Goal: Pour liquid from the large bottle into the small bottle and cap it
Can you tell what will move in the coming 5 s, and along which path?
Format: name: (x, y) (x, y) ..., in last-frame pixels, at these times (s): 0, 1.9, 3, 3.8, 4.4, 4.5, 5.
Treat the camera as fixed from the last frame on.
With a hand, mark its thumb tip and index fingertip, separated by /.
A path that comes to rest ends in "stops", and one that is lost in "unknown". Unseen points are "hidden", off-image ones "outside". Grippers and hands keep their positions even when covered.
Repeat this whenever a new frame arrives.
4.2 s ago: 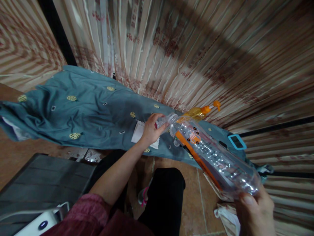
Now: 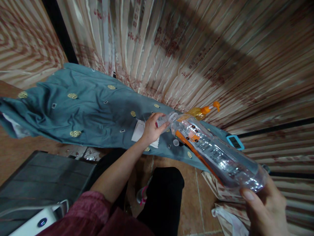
large clear bottle with orange label: (218, 155) (220, 154) (221, 153) (221, 151) (221, 149) stops
right hand: (236, 183)/(240, 161) (237, 180)/(245, 158) (236, 180)/(246, 153) (237, 180)/(248, 152) stops

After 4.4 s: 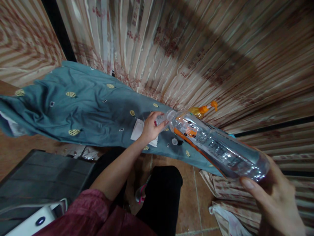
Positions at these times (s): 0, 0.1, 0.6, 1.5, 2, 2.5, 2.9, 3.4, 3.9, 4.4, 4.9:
large clear bottle with orange label: (218, 147) (218, 147) (218, 146) (219, 146) (220, 146) (219, 146) (209, 148) (190, 150) (181, 148) (177, 149) (166, 150)
small clear bottle with pink label: (162, 119) (162, 119) (162, 119) (162, 119) (162, 119) (162, 119) (162, 120) (164, 120) (163, 120) (159, 127) (159, 127)
left hand: (165, 121)/(164, 116) (165, 121)/(164, 116) (166, 121)/(164, 116) (166, 121)/(164, 116) (166, 121)/(164, 116) (166, 121)/(164, 116) (166, 122)/(164, 116) (165, 126)/(164, 114) (166, 127)/(161, 109) (159, 138)/(151, 120) (173, 168)/(166, 151)
right hand: (233, 174)/(246, 149) (233, 173)/(245, 149) (233, 173)/(245, 149) (233, 172)/(245, 145) (234, 172)/(246, 145) (233, 170)/(246, 144) (222, 176)/(230, 155) (202, 173)/(200, 158) (193, 173)/(184, 162) (184, 171)/(173, 165) (172, 173)/(165, 163)

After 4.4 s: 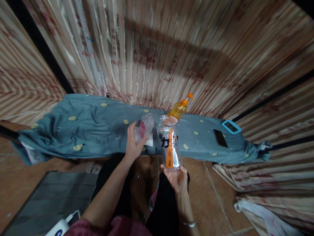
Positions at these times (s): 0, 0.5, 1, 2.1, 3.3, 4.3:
large clear bottle with orange label: (169, 143) (157, 145) (142, 135) (119, 121) (135, 127) (134, 128)
white bottle cap: (170, 139) (170, 139) (170, 139) (172, 132) (138, 114) (135, 115)
left hand: (148, 135)/(138, 123) (163, 157)/(158, 146) (149, 147)/(140, 136) (132, 132)/(118, 124) (139, 137)/(129, 125) (138, 138)/(128, 124)
right hand: (180, 162)/(169, 159) (168, 165)/(161, 158) (164, 164)/(159, 156) (167, 133)/(168, 128) (137, 121)/(135, 114) (130, 119)/(135, 114)

